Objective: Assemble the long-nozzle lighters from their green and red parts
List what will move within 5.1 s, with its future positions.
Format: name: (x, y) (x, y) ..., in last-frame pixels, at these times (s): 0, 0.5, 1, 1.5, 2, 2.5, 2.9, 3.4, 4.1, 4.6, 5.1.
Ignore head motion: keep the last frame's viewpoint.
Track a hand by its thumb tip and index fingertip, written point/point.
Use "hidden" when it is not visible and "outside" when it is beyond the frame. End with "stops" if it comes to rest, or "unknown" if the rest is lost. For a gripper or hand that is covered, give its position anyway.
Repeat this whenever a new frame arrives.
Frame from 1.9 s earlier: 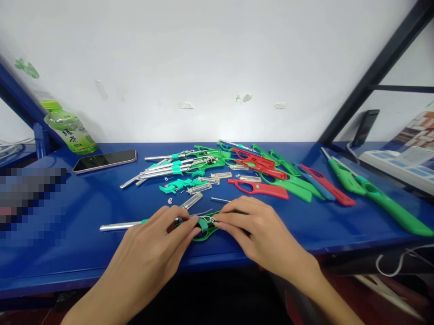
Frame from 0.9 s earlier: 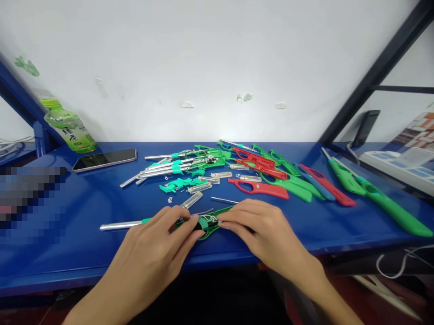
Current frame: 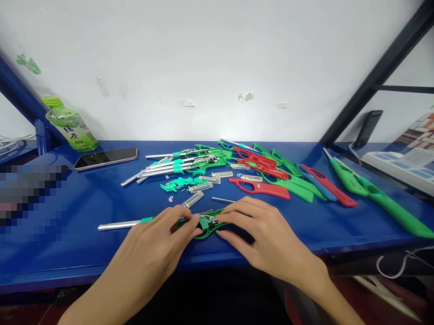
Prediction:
green lighter body with long metal nozzle: (203, 226) (204, 227) (203, 227) (199, 227) (199, 228) (200, 228) (201, 228) (203, 234) stops
left hand: (193, 229)/(199, 225) (187, 224)/(198, 226) (184, 226)/(201, 222) (167, 222)/(172, 220) (167, 230)/(167, 233) (166, 230)/(168, 241) (181, 226)/(187, 220) (187, 227)/(196, 227) stops
right hand: (220, 229)/(215, 225) (220, 229)/(213, 228) (220, 229)/(214, 225) (222, 228)/(215, 226) (223, 228)/(216, 227) (222, 229)/(216, 226) (221, 231)/(216, 229) (226, 221)/(214, 210) (210, 254)/(207, 229) (212, 254)/(211, 232) (213, 254)/(209, 230)

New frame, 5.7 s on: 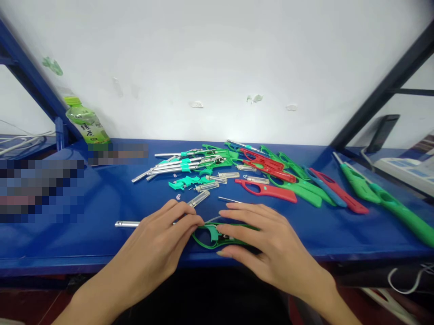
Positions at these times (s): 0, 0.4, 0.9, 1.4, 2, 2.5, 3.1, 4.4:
clear plastic fuel tank: (199, 199) (199, 199) (199, 199) (194, 202) (223, 179) (222, 182) (212, 175) (211, 181)
left hand: (193, 225)/(204, 225) (191, 225)/(204, 225) (175, 219)/(200, 217) (173, 195)/(179, 199) (169, 195)/(172, 204) (173, 183)/(174, 194) (191, 171)/(200, 166) (189, 171)/(198, 174)
right hand: (221, 251)/(216, 233) (222, 248)/(216, 233) (232, 226)/(223, 218) (203, 206)/(199, 203) (226, 180)/(223, 185) (225, 185)/(221, 189) (217, 178)/(209, 177) (211, 187)/(205, 186)

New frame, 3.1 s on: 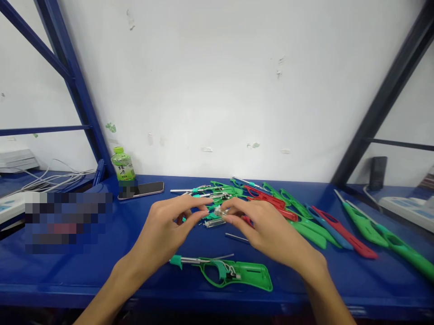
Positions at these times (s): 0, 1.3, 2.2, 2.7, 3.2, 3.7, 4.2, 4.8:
clear plastic fuel tank: (222, 212) (221, 218) (220, 220) (220, 223) (223, 227) (245, 215) (250, 249) (244, 251)
left hand: (206, 209)/(213, 205) (205, 209)/(212, 212) (202, 209)/(211, 220) (200, 208)/(211, 221) (204, 211)/(215, 225) (219, 244)/(224, 251) (225, 252)/(225, 260) (225, 248)/(228, 258)
right hand: (225, 215)/(219, 214) (221, 223)/(216, 222) (220, 233)/(223, 236) (220, 239)/(226, 240) (222, 242)/(228, 241) (243, 215)/(243, 224) (250, 246)/(251, 258) (246, 248)/(245, 257)

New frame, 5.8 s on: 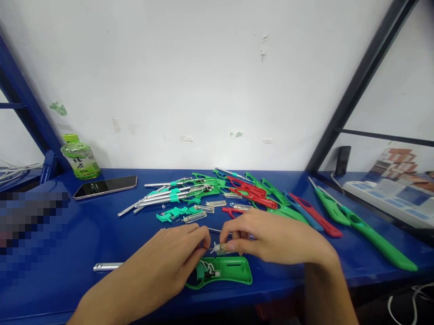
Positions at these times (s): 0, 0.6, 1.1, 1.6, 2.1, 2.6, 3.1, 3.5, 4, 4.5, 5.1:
clear plastic fuel tank: (221, 248) (221, 248) (221, 251) (223, 249) (222, 248) (229, 257) (229, 267) (229, 263) stops
left hand: (206, 246)/(205, 259) (207, 245)/(206, 258) (206, 250)/(205, 263) (207, 250)/(207, 262) (206, 247)/(209, 253) (190, 267)/(200, 251) (191, 266)/(206, 264) stops
right hand: (225, 248)/(225, 255) (225, 248)/(223, 253) (225, 256)/(223, 252) (225, 258)/(224, 256) (223, 256)/(222, 254) (229, 259)/(224, 260) (231, 263)/(219, 264) (233, 258)/(221, 258) (233, 264)/(222, 263) (230, 269)/(219, 260) (230, 267)/(223, 262)

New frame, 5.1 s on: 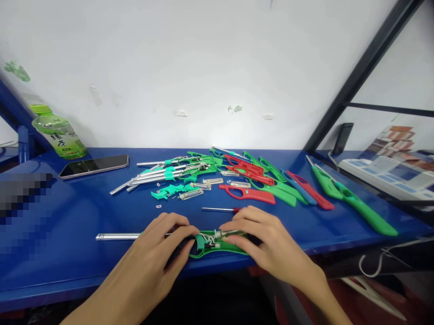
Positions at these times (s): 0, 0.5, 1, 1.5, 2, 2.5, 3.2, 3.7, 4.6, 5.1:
green lighter body with long metal nozzle: (199, 243) (199, 243) (199, 243) (199, 243) (199, 244) (199, 245) (198, 246) (199, 252) (198, 242) (196, 242)
clear plastic fuel tank: (224, 234) (225, 235) (224, 235) (224, 236) (224, 237) (224, 237) (225, 237) (227, 247) (224, 234) (222, 233)
left hand: (189, 237)/(202, 233) (189, 238)/(201, 234) (192, 243)/(205, 233) (199, 259)/(214, 231) (200, 258)/(212, 238) (201, 257)/(212, 237) (200, 258)/(211, 237) (200, 259)/(208, 245) (195, 249)/(205, 233) (197, 248)/(200, 234)
right hand: (226, 237)/(218, 233) (225, 241)/(216, 234) (225, 242)/(217, 233) (226, 240)/(214, 231) (225, 242)/(216, 234) (225, 242)/(218, 234) (225, 244)/(223, 240) (227, 242)/(222, 245) (231, 236)/(227, 236) (227, 239)/(231, 241)

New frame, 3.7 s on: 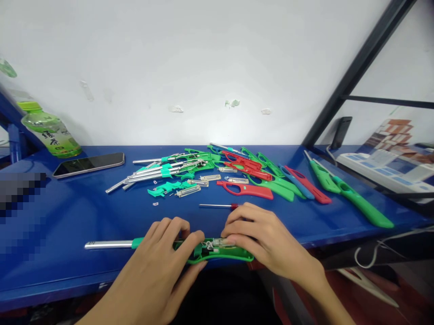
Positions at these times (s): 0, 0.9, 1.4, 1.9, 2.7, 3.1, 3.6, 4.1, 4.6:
green lighter body with long metal nozzle: (197, 249) (195, 239) (193, 239) stops
clear plastic fuel tank: (224, 243) (221, 230) (219, 230) (219, 229) (222, 229) stops
left hand: (197, 256)/(205, 241) (192, 245)/(203, 230) (194, 245)/(197, 231) (193, 246)/(196, 231) stops
right hand: (224, 238)/(220, 241) (228, 232)/(224, 233) (224, 235)/(228, 237) (228, 229)/(225, 234) (245, 229)/(233, 232) (245, 231)/(233, 234) (276, 198)/(264, 201) (279, 193)/(278, 188) (289, 194)/(285, 189)

